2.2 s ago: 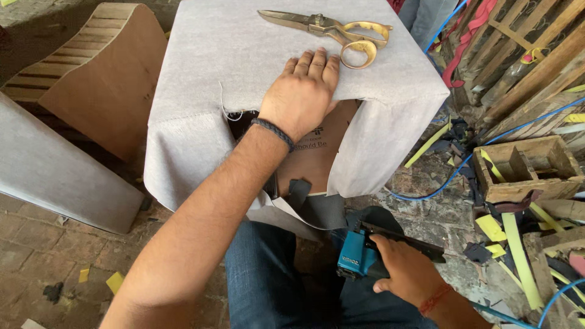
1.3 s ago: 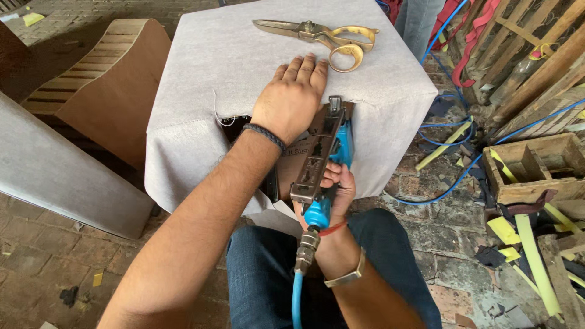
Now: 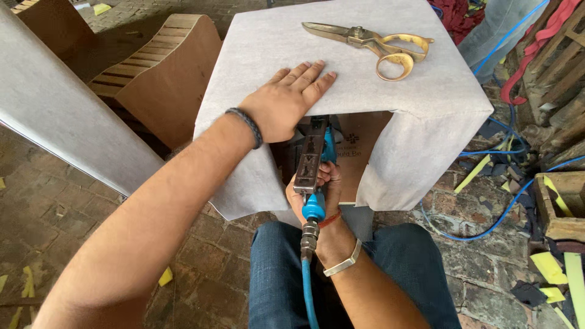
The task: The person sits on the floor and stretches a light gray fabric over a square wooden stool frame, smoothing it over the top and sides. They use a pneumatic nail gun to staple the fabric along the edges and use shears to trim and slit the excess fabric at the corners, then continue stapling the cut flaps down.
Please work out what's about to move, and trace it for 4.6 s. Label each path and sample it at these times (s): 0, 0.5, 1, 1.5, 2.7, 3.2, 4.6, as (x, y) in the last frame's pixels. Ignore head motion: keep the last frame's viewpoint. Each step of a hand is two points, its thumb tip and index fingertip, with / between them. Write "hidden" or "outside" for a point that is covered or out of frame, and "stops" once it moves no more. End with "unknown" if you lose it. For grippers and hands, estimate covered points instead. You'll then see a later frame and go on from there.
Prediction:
blue pneumatic staple gun: (315, 164) (310, 172) (479, 210) (525, 157) (495, 141) (391, 260) (404, 257)
left hand: (298, 120)/(327, 72) (276, 68)/(300, 47) (393, 138)/(396, 130) (405, 140)/(396, 122) (419, 128)/(416, 122) (383, 133)/(382, 127) (385, 119)/(392, 87)
right hand: (331, 163)/(331, 170) (333, 171)/(315, 166) (473, 226)/(445, 186) (475, 197)/(483, 189) (471, 175)/(483, 175) (379, 300)/(388, 255) (381, 218)/(382, 203)

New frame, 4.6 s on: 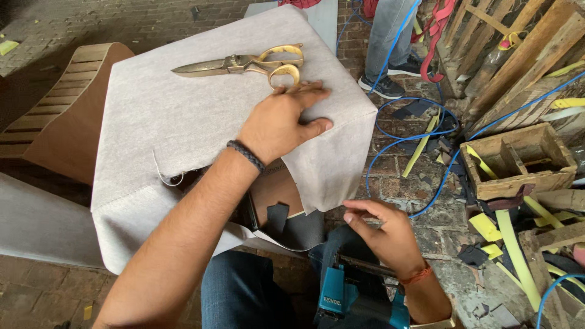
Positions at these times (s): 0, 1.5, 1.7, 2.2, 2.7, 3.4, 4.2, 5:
blue pneumatic staple gun: (355, 292) (355, 292) (355, 292) (355, 292) (355, 292) (355, 292) (355, 292) (391, 291)
left hand: (328, 126)/(327, 93) (320, 105)/(331, 81) (337, 156)/(309, 135) (344, 142)/(331, 141) (330, 151)/(333, 139) (331, 141)/(322, 139) (340, 131)/(339, 134) (358, 121)/(359, 117)
right hand: (346, 220)/(344, 204) (322, 96)/(328, 68) (315, 101)/(323, 78) (347, 147)/(331, 96) (346, 159)/(328, 108) (333, 133)/(346, 102) (341, 123)/(358, 97) (404, 316)/(400, 271)

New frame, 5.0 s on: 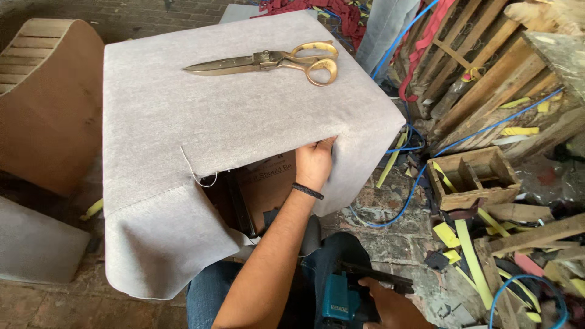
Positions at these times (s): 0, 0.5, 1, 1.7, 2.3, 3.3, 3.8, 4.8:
blue pneumatic staple gun: (356, 297) (377, 220) (374, 202) (375, 207) (351, 248) (304, 208) (293, 206) (304, 193)
left hand: (333, 135)/(334, 132) (371, 132)/(369, 127) (390, 149)/(394, 144) (386, 148)/(388, 143) (367, 138)/(367, 127) (318, 178)/(309, 184) (305, 197)/(285, 206) (278, 218)/(277, 213)
right hand: (365, 321)/(363, 278) (383, 260)/(389, 195) (385, 239)/(399, 173) (374, 244)/(404, 197) (392, 236)/(341, 234) (323, 181)/(302, 194) (303, 189)/(278, 198) (330, 183)/(286, 177)

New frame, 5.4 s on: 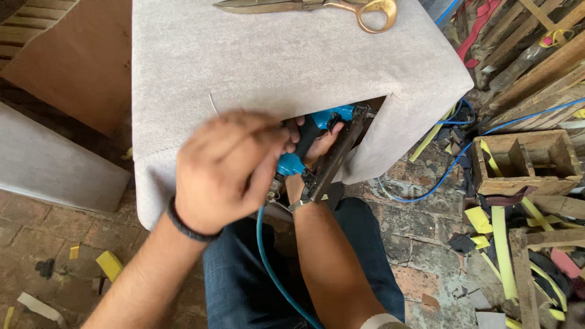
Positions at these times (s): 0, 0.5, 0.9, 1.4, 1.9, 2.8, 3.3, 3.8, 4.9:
blue pneumatic staple gun: (318, 144) (308, 159) (358, 197) (372, 215) (371, 220) stops
brass-handled shears: (311, 5) (311, 5) (311, 5) (311, 5) (311, 5) (311, 5) outside (354, 24) (320, 169)
loose white thread: (213, 103) (213, 103) (213, 103) (213, 103) (213, 103) (245, 116) (251, 118) (250, 113) (242, 116)
left hand: (278, 143)/(281, 132) (303, 102)/(263, 52) (248, 125)/(254, 113) (248, 200)/(260, 179) (257, 207)/(264, 182) (257, 130)/(249, 129) (266, 134)/(257, 133) (266, 124)/(259, 127) (255, 130)/(249, 131)
right hand: (344, 127)/(301, 127) (325, 141)/(287, 154) (356, 182)/(351, 188) (363, 209)/(367, 212) (362, 211)/(381, 211) (400, 54)/(402, 39) outside (373, 67)/(399, 65) (336, 205)/(346, 210)

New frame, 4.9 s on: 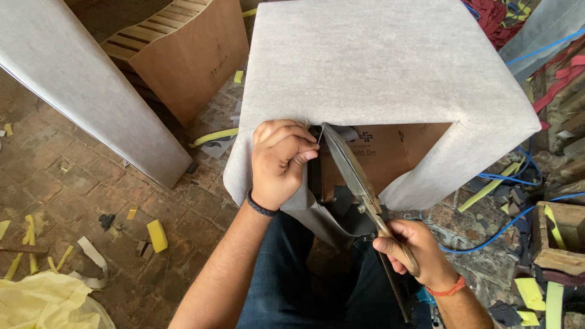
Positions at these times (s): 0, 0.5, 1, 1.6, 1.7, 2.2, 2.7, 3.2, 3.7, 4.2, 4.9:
brass-handled shears: (367, 201) (378, 238) outside outside outside stops
gray fabric-covered wooden stool frame: (375, 105) (375, 105) (375, 105) (375, 105) (375, 105) (371, 123) (383, 117) (388, 80) (380, 65) (347, 86) (381, 100)
loose white thread: (320, 136) (322, 177) (313, 242) hidden hidden hidden hidden hidden hidden hidden hidden
left hand: (318, 151)/(312, 151) (311, 182)/(305, 181) (307, 241)/(308, 238) (318, 267)/(325, 242) (319, 263)/(325, 229) (281, 207)/(272, 172) (288, 195)/(273, 150) (317, 167)/(311, 118) (278, 130)/(256, 97) (317, 174)/(265, 124) (259, 173)/(263, 169)
right hand: (375, 242)/(384, 249) (375, 277)/(387, 287) outside outside outside (319, 206)/(322, 190) (297, 183)/(296, 178) (378, 108)/(370, 131) (462, 17)/(456, 50) (383, 37)/(394, 46) (408, 104)/(426, 96)

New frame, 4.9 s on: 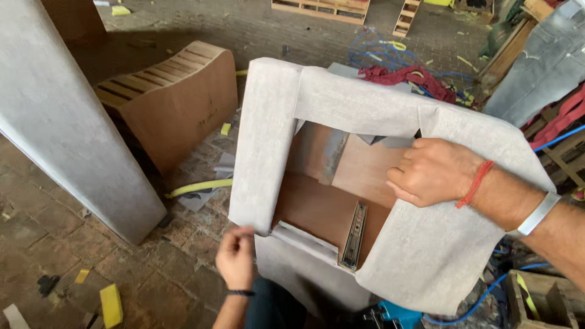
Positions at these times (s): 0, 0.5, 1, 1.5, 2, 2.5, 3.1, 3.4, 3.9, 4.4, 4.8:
brass-handled shears: outside outside outside outside outside (351, 316) (385, 293) (378, 303) (365, 323) (373, 314) (380, 290)
gray fabric-covered wooden stool frame: (375, 183) (383, 190) (374, 213) (366, 239) (368, 195) stops
left hand: (246, 233)/(250, 230) (316, 187)/(315, 138) (299, 207)/(313, 176) (300, 210)/(300, 179) (318, 265)/(311, 229) (361, 254)/(356, 256) (390, 243)/(380, 231) (361, 210)/(345, 196) (382, 161)/(392, 175) (373, 224)/(363, 226) (369, 235)/(366, 237)
right hand: (394, 185)/(409, 180) (399, 213)/(422, 221) (391, 240)/(408, 251) outside outside outside outside outside outside outside (345, 328)/outside

